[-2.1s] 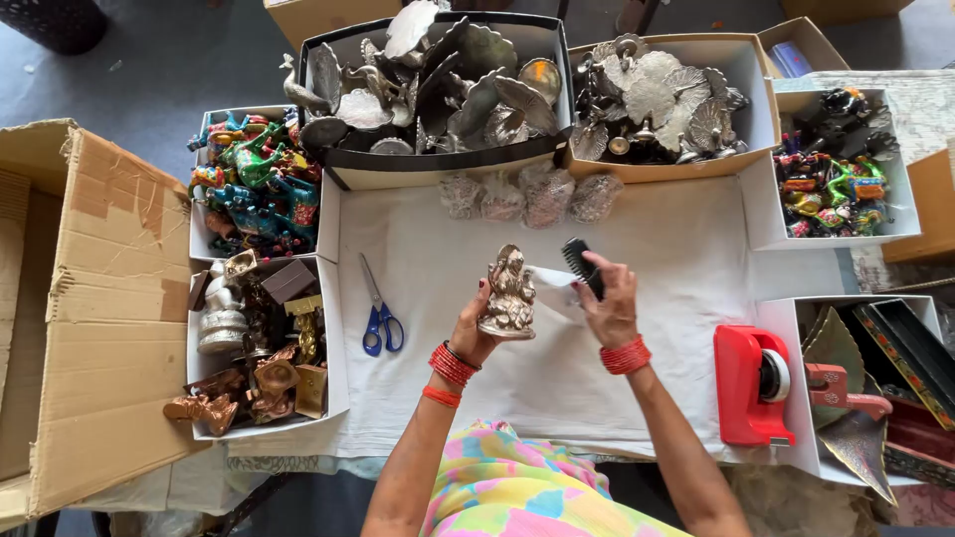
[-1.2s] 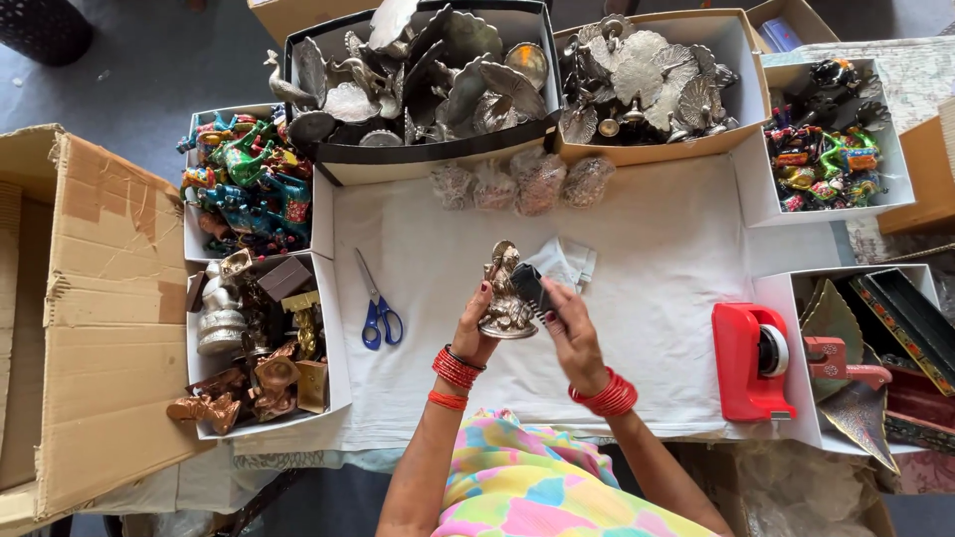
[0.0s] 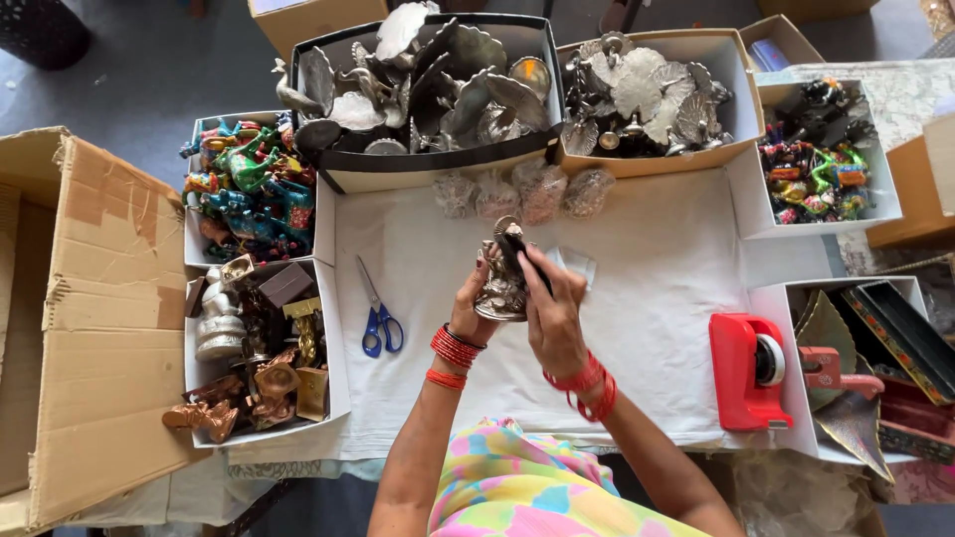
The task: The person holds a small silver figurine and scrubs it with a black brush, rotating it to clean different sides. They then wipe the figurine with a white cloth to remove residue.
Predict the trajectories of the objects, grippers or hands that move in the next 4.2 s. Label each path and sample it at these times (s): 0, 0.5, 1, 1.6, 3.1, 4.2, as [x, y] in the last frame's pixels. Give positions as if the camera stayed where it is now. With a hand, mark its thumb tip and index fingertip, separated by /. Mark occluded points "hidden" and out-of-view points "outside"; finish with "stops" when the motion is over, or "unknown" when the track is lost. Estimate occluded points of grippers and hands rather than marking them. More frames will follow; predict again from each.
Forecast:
silver figurine: [501, 274] [502, 268] [505, 269] [520, 287] [510, 274] [521, 285]
black brush: [525, 261] [535, 278] [538, 272] [535, 242] [535, 249] [520, 249]
left hand: [478, 258]/[509, 241] [476, 254]/[502, 233] [481, 255]/[513, 250] [504, 269]/[526, 255] [501, 284]/[498, 257] [506, 270]/[517, 256]
right hand: [530, 294]/[522, 261] [538, 305]/[529, 273] [539, 299]/[532, 267] [544, 273]/[533, 241] [540, 264]/[543, 234] [550, 286]/[533, 252]

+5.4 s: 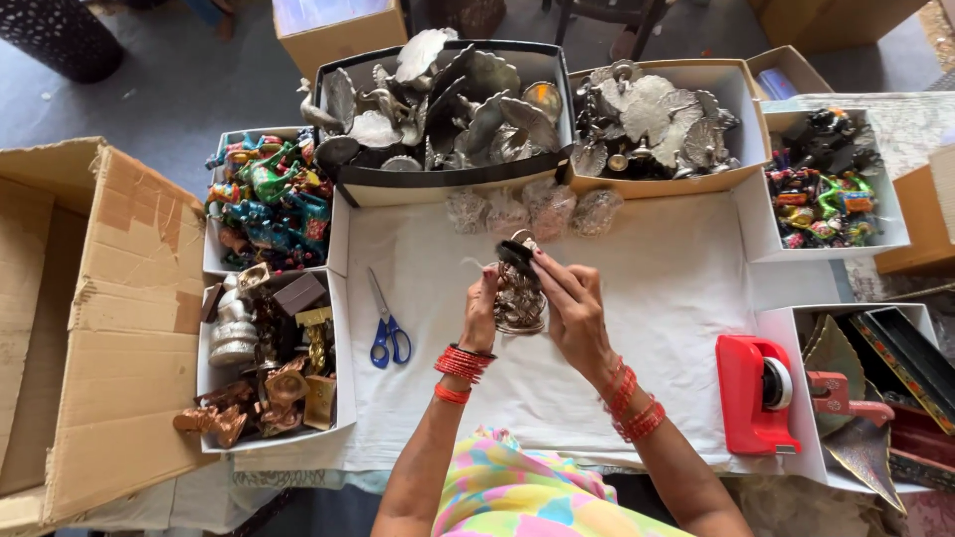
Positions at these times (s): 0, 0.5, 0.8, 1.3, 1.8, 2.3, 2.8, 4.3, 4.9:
silver figurine: [518, 292] [507, 297] [515, 290] [498, 301] [513, 284] [513, 278] [509, 277] [516, 276] [509, 270]
black brush: [521, 261] [496, 257] [521, 252] [532, 294] [538, 267] [542, 267] [535, 265] [549, 265] [543, 289]
left hand: [488, 270]/[519, 265] [484, 273]/[510, 259] [492, 282]/[532, 275] [474, 282]/[503, 270] [494, 262]/[525, 258] [489, 257]/[524, 247] [483, 256]/[519, 247] [509, 277]/[498, 269] [492, 259]/[506, 244]
right hand: [542, 289]/[534, 262] [519, 274]/[513, 244] [536, 265]/[530, 241] [535, 308]/[542, 297] [538, 282]/[544, 270] [545, 278]/[551, 268] [542, 282]/[548, 271] [544, 282]/[553, 270] [540, 313]/[550, 297]

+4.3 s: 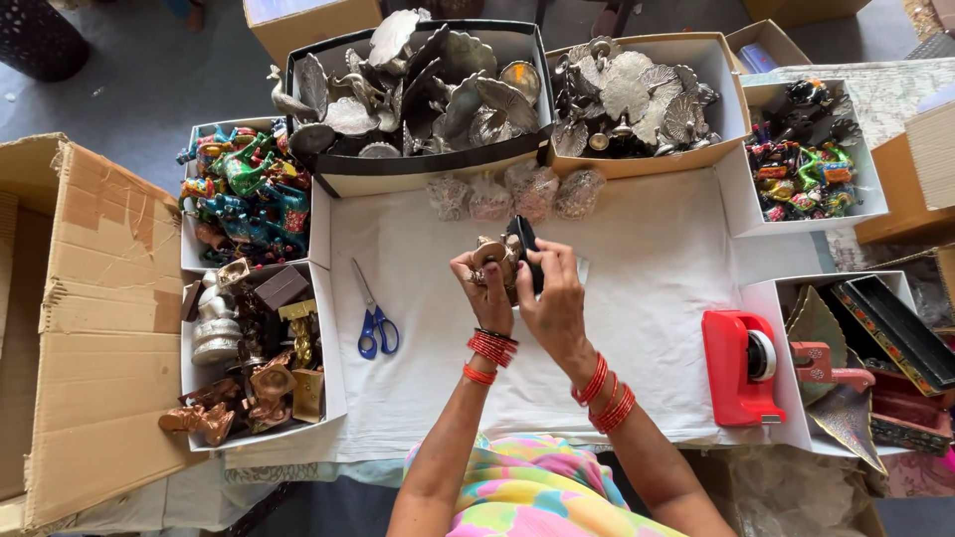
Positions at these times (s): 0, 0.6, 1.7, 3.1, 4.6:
silver figurine: [497, 265] [489, 259] [509, 265] [510, 287] [520, 293]
black brush: [528, 252] [523, 276] [525, 233] [521, 284] [509, 282]
left hand: [489, 266]/[480, 259] [471, 249]/[486, 234] [477, 242]/[518, 233] [482, 257]/[523, 256] [494, 270]/[523, 269]
right hand: [524, 270]/[532, 258] [521, 300]/[530, 284] [533, 255]/[537, 243] [529, 308]/[529, 292] [529, 307]/[524, 293]

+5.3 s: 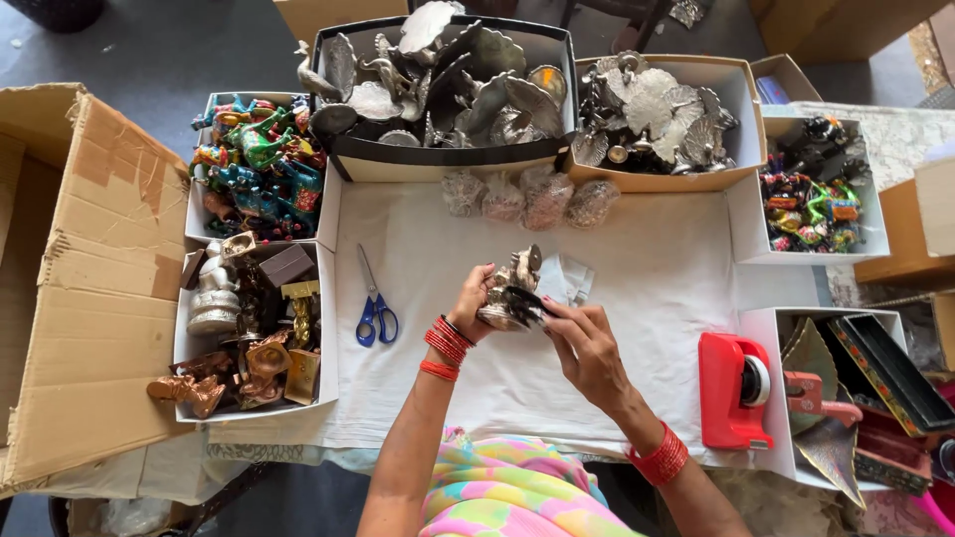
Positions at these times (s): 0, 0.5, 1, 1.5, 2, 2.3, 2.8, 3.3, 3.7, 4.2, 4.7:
silver figurine: [512, 288] [512, 290] [513, 291] [523, 298] [535, 293] [517, 290] [514, 291] [530, 302] [512, 288] [524, 288] [526, 289]
black brush: [527, 306] [538, 302] [518, 304] [521, 302] [502, 313] [539, 321] [530, 313] [505, 310] [518, 304] [509, 310] [498, 308]
left hand: [491, 263]/[528, 274] [504, 272]/[529, 277] [506, 273]/[535, 282] [518, 281]/[537, 287] [519, 286]/[538, 287] [509, 276]/[530, 276] [498, 271]/[533, 282] [514, 284]/[525, 284] [498, 273]/[527, 280] [509, 279]/[533, 292] [512, 277]/[528, 279]
right hand: [549, 329]/[546, 317] [558, 324]/[555, 313] [547, 328]/[543, 317] [548, 323]/[542, 312] [534, 327]/[528, 317] [562, 333]/[559, 321] [558, 323]/[552, 312] [538, 322]/[530, 311] [551, 322]/[543, 312] [539, 321]/[532, 310] [535, 321]/[527, 310]

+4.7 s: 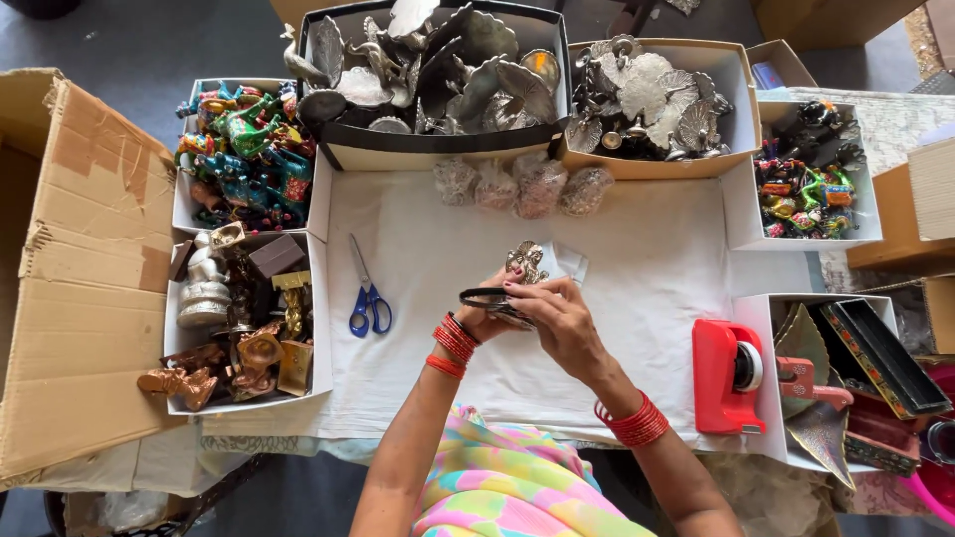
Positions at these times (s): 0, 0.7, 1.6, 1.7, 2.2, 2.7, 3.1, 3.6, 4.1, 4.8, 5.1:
silver figurine: [519, 279] [501, 270] [508, 274] [512, 271] [509, 264] [507, 269] [512, 277] [511, 276] [492, 288] [471, 289] [505, 324]
black brush: [491, 298] [525, 292] [513, 295] [490, 298] [476, 291] [479, 301] [485, 301] [487, 303] [560, 295] [586, 289] [543, 295]
left hand: [506, 268]/[521, 269] [493, 258]/[514, 252] [492, 263]/[514, 252] [496, 263]/[518, 254] [489, 263]/[501, 249] [496, 273]/[501, 256] [493, 264]/[509, 260] [491, 262]/[511, 259] [469, 265]/[501, 254] [448, 276]/[481, 264] [503, 323]/[518, 294]
right hand: [529, 311]/[521, 300] [551, 306]/[544, 294] [546, 311]/[535, 297] [528, 311]/[512, 295] [516, 306]/[501, 292] [522, 314]/[504, 302] [522, 312]/[513, 302] [522, 320]/[511, 309] [579, 312]/[581, 297] [600, 304]/[599, 288] [563, 307]/[553, 290]

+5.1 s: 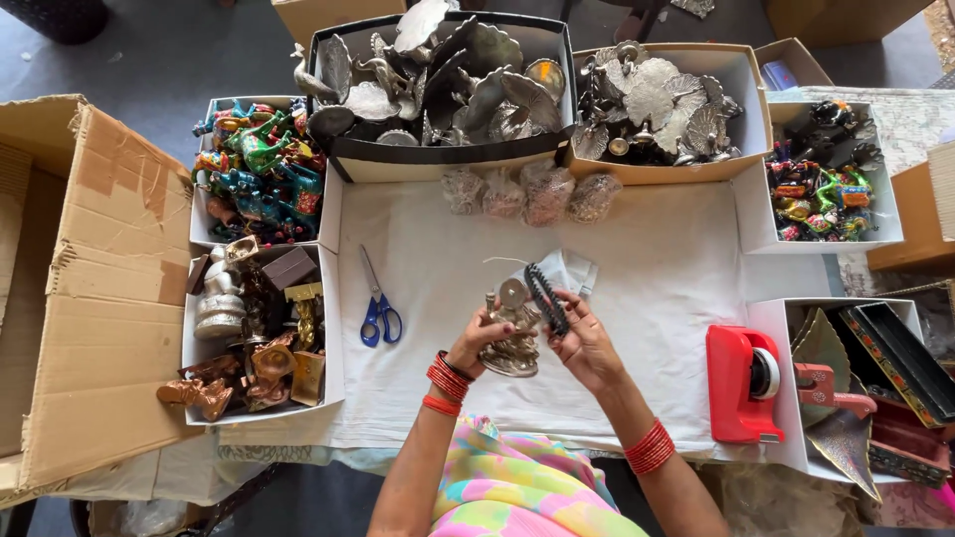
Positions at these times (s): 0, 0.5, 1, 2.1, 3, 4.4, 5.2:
silver figurine: [510, 328] [519, 343] [497, 315] [520, 309] [527, 307] [518, 291] [509, 305]
black brush: [546, 298] [527, 296] [527, 296] [555, 297] [525, 303] [522, 271] [512, 284]
thin white thread: [503, 260] [503, 260] [525, 246] hidden hidden hidden hidden
left hand: [508, 327]/[523, 298] [526, 347]/[544, 309] [491, 308]/[516, 283] [518, 300]/[531, 286] [511, 287]/[533, 282] [495, 272]/[518, 269] [485, 291]/[509, 284]
right hand: [569, 310]/[558, 293] [586, 267]/[557, 261] [543, 254]/[537, 254] [568, 299]/[553, 289] [553, 330]/[544, 315] [539, 299]/[533, 277] [523, 309]/[520, 289]

